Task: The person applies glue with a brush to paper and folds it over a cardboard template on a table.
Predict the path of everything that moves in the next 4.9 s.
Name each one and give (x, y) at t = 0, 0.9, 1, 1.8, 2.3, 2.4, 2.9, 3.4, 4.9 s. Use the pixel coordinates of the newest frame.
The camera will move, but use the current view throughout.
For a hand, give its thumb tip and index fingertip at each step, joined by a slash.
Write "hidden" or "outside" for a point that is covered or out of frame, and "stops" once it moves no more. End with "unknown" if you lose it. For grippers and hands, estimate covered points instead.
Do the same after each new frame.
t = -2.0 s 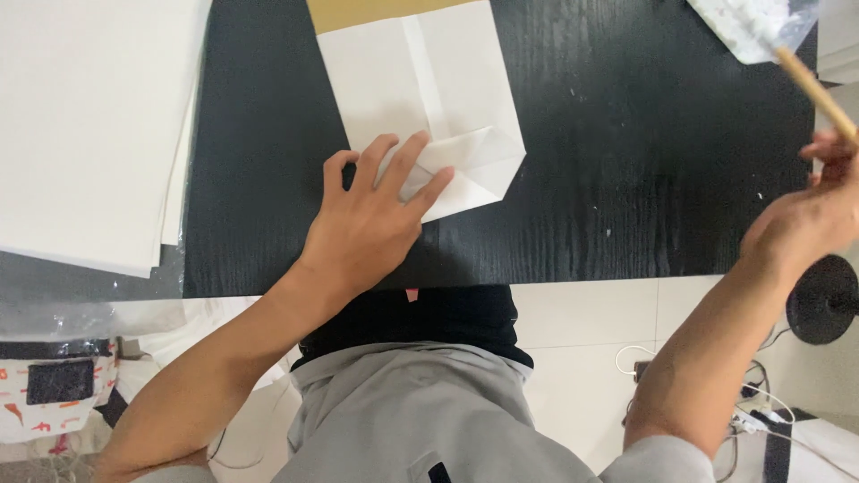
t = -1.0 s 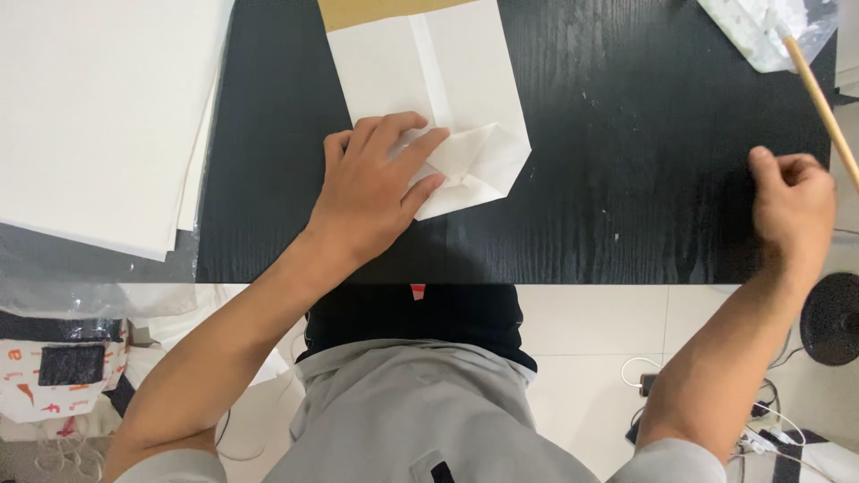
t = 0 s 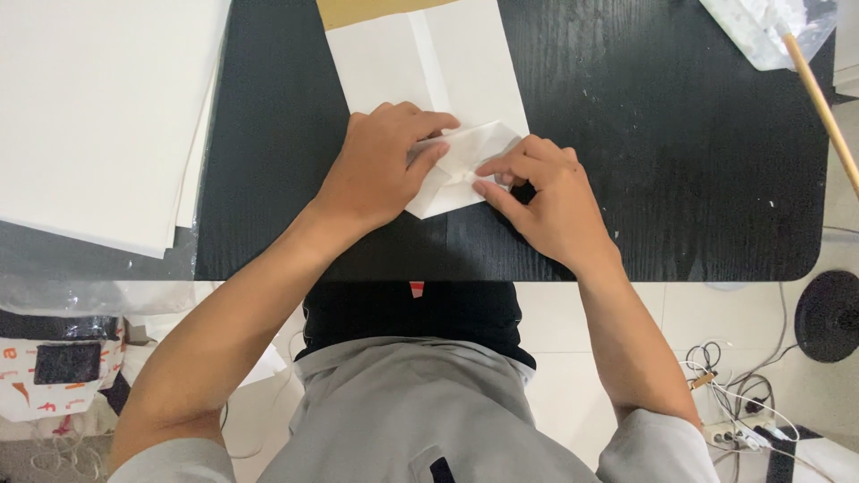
folded white paper envelope: (428, 102) (426, 105) (427, 106) (423, 105) (425, 106) (425, 105) (427, 122) (428, 170) (450, 215)
brown cardboard template: (376, 8) (376, 8) (376, 8) (376, 8) (376, 8) (376, 8) (402, 15) (403, 52) (417, 98)
left hand: (447, 142)/(457, 124) (442, 142)/(453, 132) (443, 141)/(454, 132) (458, 163)/(467, 122) (449, 176)/(460, 124) (449, 175)/(459, 125) (442, 258)/(438, 209) (429, 285)/(430, 253) (460, 314)/(453, 314)
right hand: (483, 186)/(479, 177) (472, 196)/(470, 184) (471, 194)/(470, 185) (453, 172)/(461, 170) (465, 175)/(464, 125) (462, 171)/(462, 125) (469, 250)/(464, 204) (477, 268)/(473, 238) (497, 295)/(477, 296)

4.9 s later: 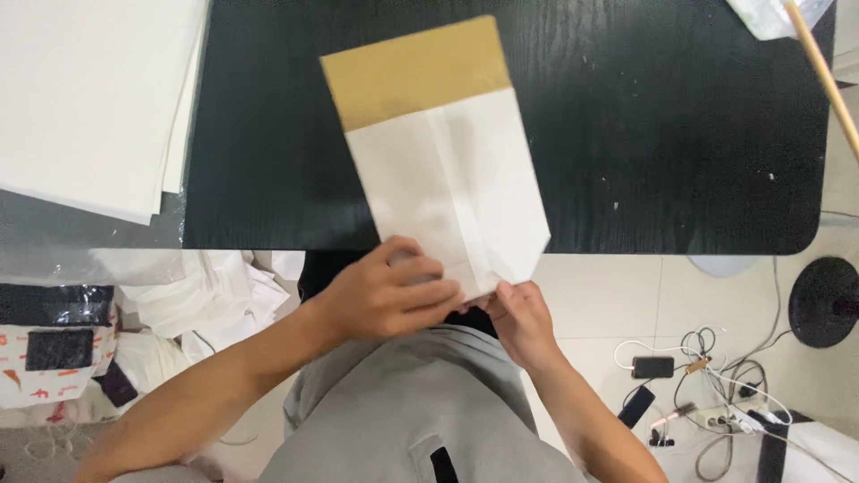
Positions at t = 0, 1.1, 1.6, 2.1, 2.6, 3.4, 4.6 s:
folded white paper envelope: (451, 199) (422, 198) (420, 206) (417, 207) (414, 201) (408, 214) (622, 155)
brown cardboard template: (417, 74) (363, 66) (355, 71) (357, 69) (370, 61) (353, 99) (313, 70)
left hand: (462, 298)/(455, 298) (337, 54)/(316, 42) (367, 138)/(362, 127) (363, 135)/(357, 125) (369, 125)/(367, 112) (336, 61)/(310, 63) (5, 7)/(32, 39)
right hand: (498, 280)/(478, 281) (476, 278)/(478, 294) (477, 278)/(468, 276) (475, 278)/(466, 276) (474, 278)/(458, 260) (476, 278)/(459, 261) (672, 253)/(670, 252)

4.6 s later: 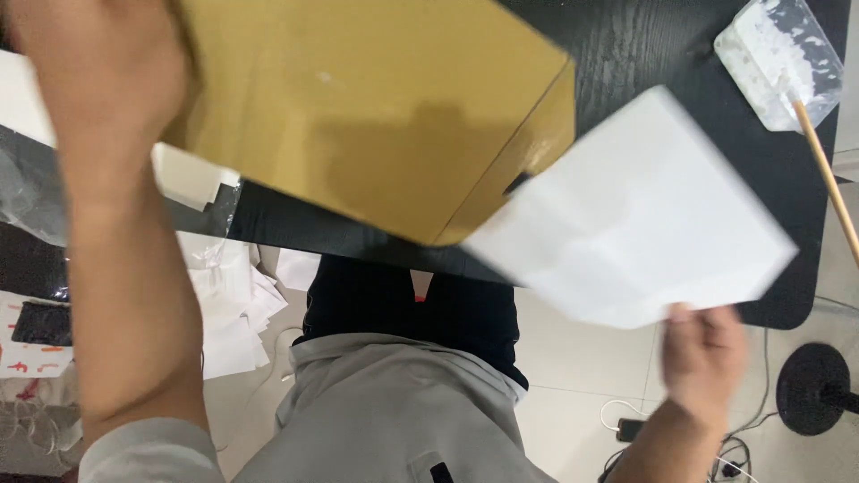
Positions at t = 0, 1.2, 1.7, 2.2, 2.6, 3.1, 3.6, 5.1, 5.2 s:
brown cardboard template: (369, 101) (510, 95) (502, 93) (497, 92) (499, 88) (501, 84) (506, 80) (495, 105) (495, 106)
white paper sheet: outside outside outside outside outside outside outside (140, 14) (140, 18)
left hand: (136, 13)/(148, 41) (481, 60)/(486, 23) (492, 63)/(494, 33) (491, 55)/(492, 30) (492, 56)/(489, 37) (492, 47)/(483, 49) (492, 46)/(488, 25) (252, 17)/(249, 31) (237, 10)/(242, 29)

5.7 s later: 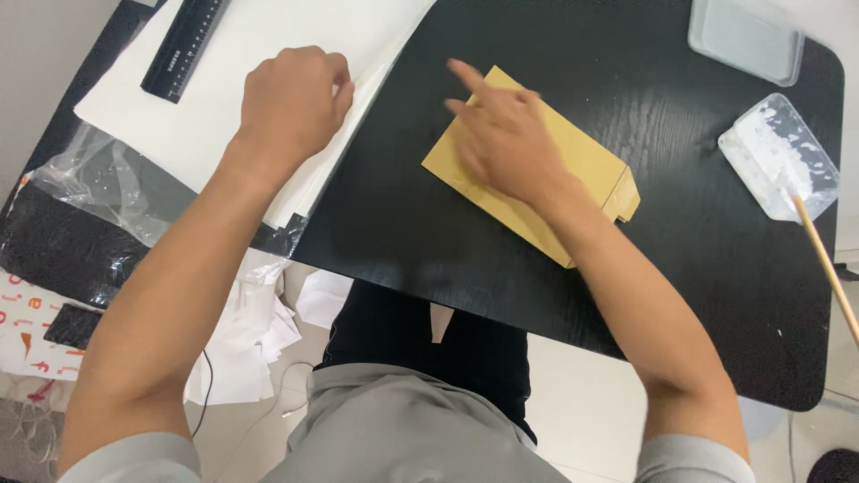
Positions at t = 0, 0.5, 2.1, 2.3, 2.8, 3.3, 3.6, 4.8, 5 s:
brown cardboard template: (557, 154) (557, 154) (831, 292) (724, 212) (578, 175) (573, 175) (570, 175) (567, 161) (567, 162)
white paper sheet: (262, 74) (321, 94) (547, 219) (538, 225) (528, 287) (529, 271) stops
left hand: (343, 83)/(334, 91) (294, 48)/(271, 40) (510, 203)/(528, 184) (514, 206)/(526, 191) (505, 196)/(514, 184) (484, 161)/(498, 155) (491, 162)/(505, 143) (489, 169)/(501, 139) (488, 170)/(500, 143)
right hand: (465, 141)/(453, 111) (410, 127)/(396, 104) outside (795, 272)/(773, 254) (590, 189)/(618, 130) (624, 208)/(637, 175) (620, 203)/(636, 178) (616, 209)/(626, 176) (617, 209)/(625, 184)

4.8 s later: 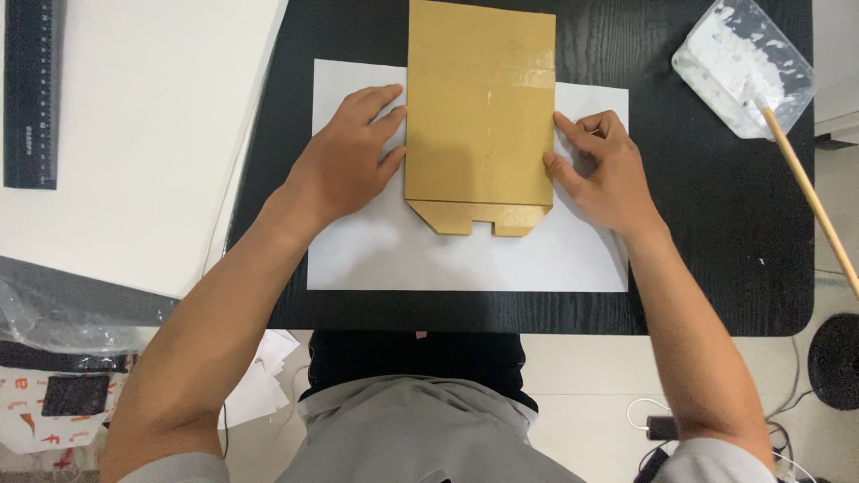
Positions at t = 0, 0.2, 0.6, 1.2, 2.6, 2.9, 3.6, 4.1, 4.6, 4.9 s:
left hand: (399, 149)/(403, 111) (399, 150)/(404, 115) (397, 158)/(404, 118) (396, 157)/(400, 126) (405, 154)/(397, 126) (406, 152)/(397, 127) (397, 144)/(384, 118) (373, 128)/(338, 86) (360, 130)/(306, 41) (340, 97)/(310, 113)

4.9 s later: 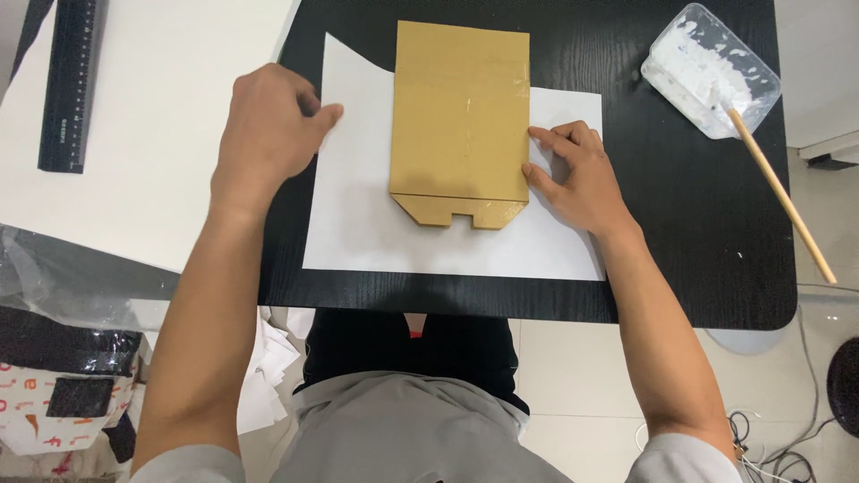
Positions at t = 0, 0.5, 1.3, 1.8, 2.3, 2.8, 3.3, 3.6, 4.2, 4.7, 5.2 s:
brown cardboard template: (460, 126) (460, 122) (462, 121) (460, 122) (474, 124) (496, 105) (497, 115) (492, 115) stops
white paper sheet: (454, 241) (454, 238) (450, 239) (454, 240) (489, 245) (497, 242) (496, 243) (492, 245) (496, 245) (506, 242) (456, 185)
left hand: (339, 106)/(312, 121) (399, 87)/(374, 56) (342, 140)/(338, 77) (345, 125)/(310, 103) (428, 100)/(436, 101) (470, 143)/(463, 139) (431, 153)/(453, 136) (438, 159)/(458, 137) (436, 157)/(459, 132) stops
right hand: (527, 169)/(529, 131) (528, 166)/(528, 129) (527, 165)/(527, 129) (526, 164)/(527, 129) (527, 164)/(528, 129) (529, 165)/(532, 132) (529, 166)/(535, 134) (525, 167)/(532, 135) (560, 150)/(596, 99) (601, 149)/(619, 152) (481, 138)/(493, 159)

